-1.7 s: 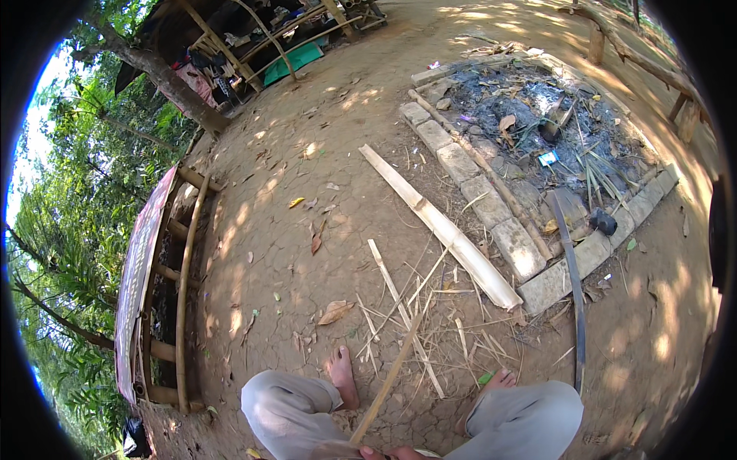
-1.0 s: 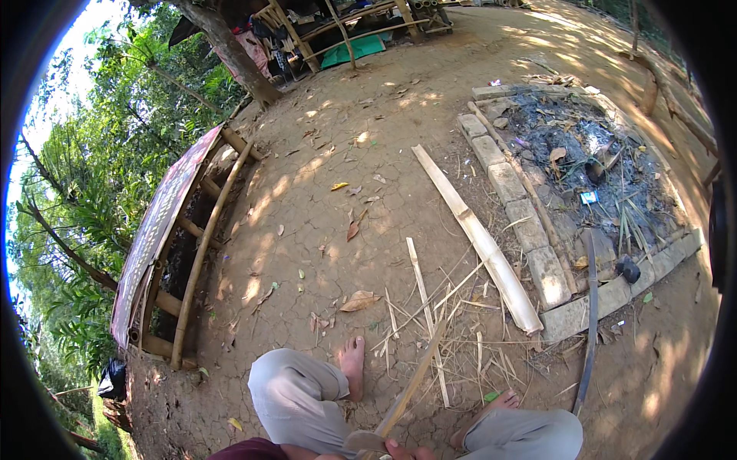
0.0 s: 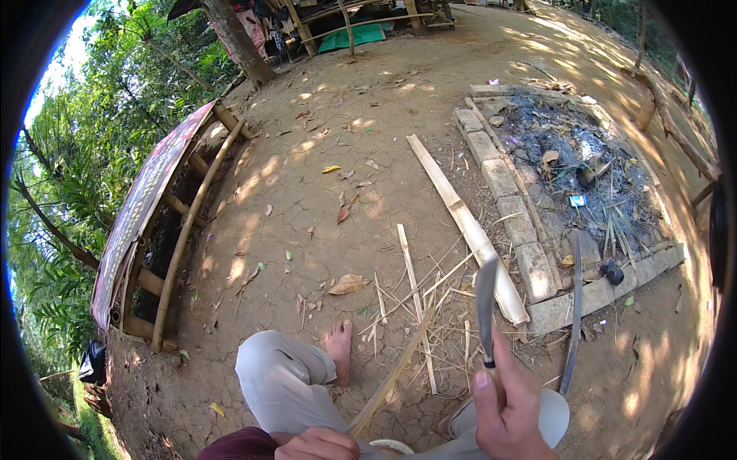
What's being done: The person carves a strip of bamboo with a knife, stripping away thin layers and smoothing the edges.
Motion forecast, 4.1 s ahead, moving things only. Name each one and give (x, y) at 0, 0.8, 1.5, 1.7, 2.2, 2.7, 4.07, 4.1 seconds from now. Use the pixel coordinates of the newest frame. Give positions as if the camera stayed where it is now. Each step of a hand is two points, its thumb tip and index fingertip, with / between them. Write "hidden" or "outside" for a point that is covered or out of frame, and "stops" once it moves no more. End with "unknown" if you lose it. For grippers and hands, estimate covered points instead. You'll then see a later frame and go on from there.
long bamboo strip with dark outer skin: (386, 385) (383, 398) (396, 402) stops
small curved knife with pale handle: (488, 351) (432, 368) (404, 382) (400, 381) (398, 384) stops
left hand: outside/(341, 456) outside outside outside outside outside outside outside
right hand: (477, 371)/(486, 320) (428, 390)/(428, 354) (407, 400)/(404, 365) (404, 400)/(402, 367) (402, 402)/(401, 373) (403, 403)/(402, 372) stops

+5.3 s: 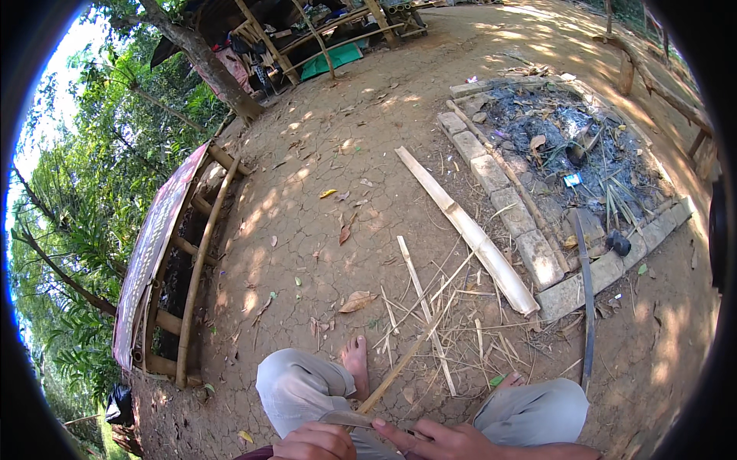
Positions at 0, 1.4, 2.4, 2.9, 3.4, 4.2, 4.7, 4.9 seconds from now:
long bamboo strip with dark outer skin: (389, 378) (370, 385) (353, 383) (328, 417) (357, 408) (361, 411) (283, 427) (259, 382)
small curved knife with pale handle: (372, 423) (418, 419) (408, 423) (407, 409) (415, 414) (433, 395) (414, 385) (401, 383)
left hand: outside outside outside outside outside outside (262, 437)/(311, 430) (229, 395)/(294, 389)
right hand: outside/(391, 445) (418, 434)/(420, 409) (407, 435)/(425, 431) (403, 421)/(421, 420) (408, 429)/(425, 425) (426, 407)/(440, 403) (415, 404)/(422, 380) (398, 398)/(402, 374)

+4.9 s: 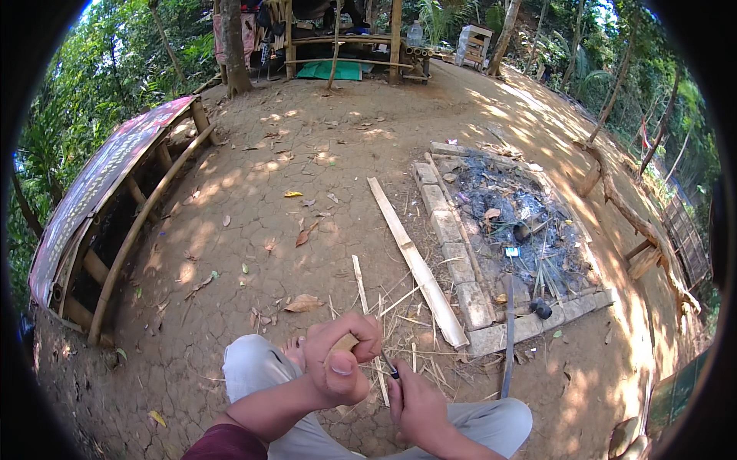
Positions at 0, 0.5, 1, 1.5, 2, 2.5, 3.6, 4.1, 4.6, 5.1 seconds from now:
long bamboo strip with dark outer skin: (347, 344) (359, 346) (358, 298) (343, 279) (344, 272) (311, 240) (327, 250) (347, 278) (346, 277) (364, 278)
small curved knife with pale handle: (393, 370) (385, 358) (378, 346) (371, 334) (389, 170) (404, 311) (388, 266) (398, 254) (373, 315) (376, 314)
left hand: (337, 354)/(361, 354) (404, 329)/(384, 341) (393, 270)/(375, 303) (329, 229)/(323, 261) (317, 206)/(318, 238) (334, 215)/(329, 248) (352, 229)/(348, 258) (341, 207)/(340, 239) (343, 224)/(340, 256) (352, 214)/(350, 252)
right hand: (389, 383)/(395, 362) (390, 373)/(396, 365) (391, 348)/(403, 349) (373, 352)/(378, 325) (394, 183)/(384, 193) (398, 328)/(408, 305) (396, 295)/(402, 261) (403, 291)/(410, 253) (381, 344)/(380, 316) (389, 347)/(389, 317)

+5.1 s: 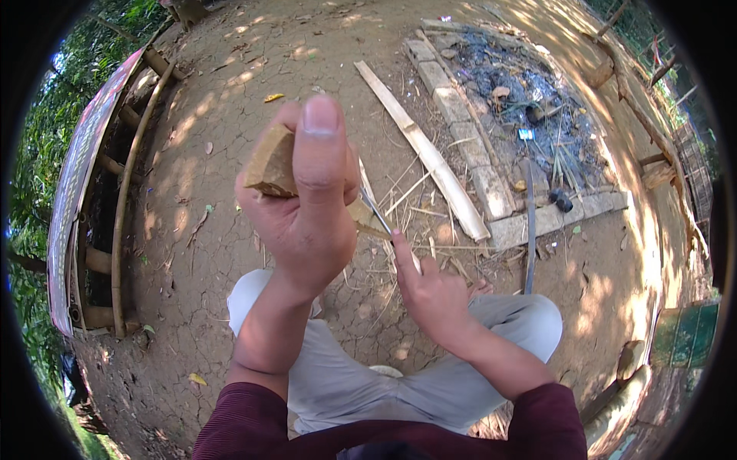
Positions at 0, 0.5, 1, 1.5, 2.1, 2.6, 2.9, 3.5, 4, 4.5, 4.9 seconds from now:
long bamboo strip with dark outer skin: (355, 209) (359, 217) (388, 229) (399, 246) (408, 244) (410, 233) (421, 240) (384, 140) (324, 139) (298, 136) (315, 244)
small curved knife with pale handle: (386, 227) (391, 237) (391, 233) (397, 256) (423, 273) (427, 273) (408, 252) (417, 245) (408, 245) stops
left hand: (311, 101)/(325, 166) (297, 102)/(305, 184) (334, 126)/(328, 206) (284, 191)/(299, 248) (289, 152)/(302, 237) (315, 137)/(315, 227) (353, 135)/(343, 216) (481, 128)/(418, 182) (386, 69)/(377, 142) (348, 73)/(343, 148) (343, 60)/(335, 136)
right hand: (407, 266)/(403, 229) (409, 272)/(402, 235) (412, 271)/(402, 235) (402, 277)/(408, 268) (429, 295)/(432, 294) (418, 270)/(428, 272) (412, 269)/(416, 286) (413, 258)/(417, 274) (411, 258)/(418, 264) (400, 254)/(411, 268) (413, 255)/(398, 271)

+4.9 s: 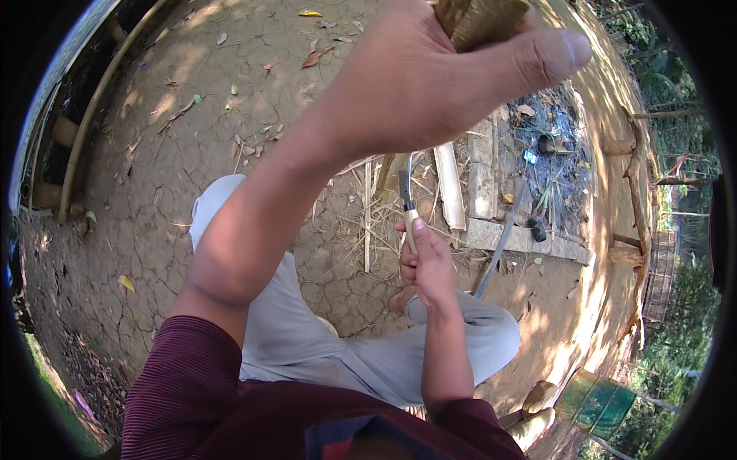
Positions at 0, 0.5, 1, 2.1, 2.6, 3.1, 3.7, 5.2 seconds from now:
long bamboo strip with dark outer skin: (391, 163) (423, 167) (417, 133) (432, 130) (422, 127) (404, 125) (427, 112) (493, 172)
small curved knife with pale handle: (409, 204) (405, 205) (501, 263) (394, 205) (508, 242) (444, 192) (428, 191) (389, 216)
left hand: (555, 19)/(496, 66) (551, 9)/(524, 69) outside/(476, 47) outside/(478, 37) outside/(488, 49) outside/(454, 47) outside/(457, 27) (529, 26)/(460, 81)
right hand: (417, 219)/(393, 228) (407, 225)/(410, 229) (426, 232)/(419, 233) (398, 226)/(397, 235) (452, 249)/(423, 243) (430, 230)/(406, 239) (421, 225)/(400, 232) (386, 223)/(371, 250)

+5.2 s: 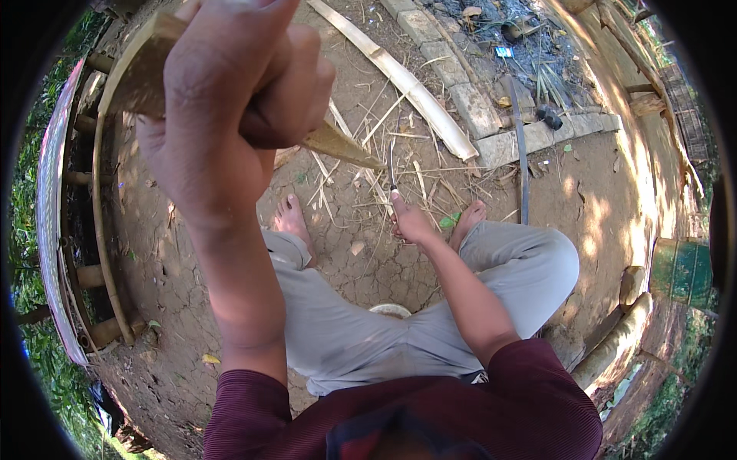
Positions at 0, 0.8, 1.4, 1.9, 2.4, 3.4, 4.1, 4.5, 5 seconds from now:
long bamboo strip with dark outer skin: (317, 136) (338, 283) (323, 182) (411, 131) (412, 104) (397, 97) (429, 81) (492, 73) (422, 89)
small curved knife with pale handle: (393, 184) (395, 190) (408, 121) (469, 85) (468, 74) (451, 66) (494, 52) (531, 60) (505, 47)
left hand: (183, 8)/(204, 102) (406, 454)/(384, 419) (279, 352)/(277, 353) (317, 231)/(309, 227) (406, 217)/(394, 217) (422, 220)/(410, 221) (425, 273)/(413, 271) (424, 326)/(416, 289) (408, 119)/(423, 144)
right hand: (393, 193)/(394, 223) (365, 192)/(363, 194) (359, 129)/(359, 130) (419, 95)/(420, 99) (416, 86)/(412, 92) (395, 82)/(387, 88) (441, 48)/(445, 60) (485, 44)/(486, 55) (449, 49)/(459, 61)

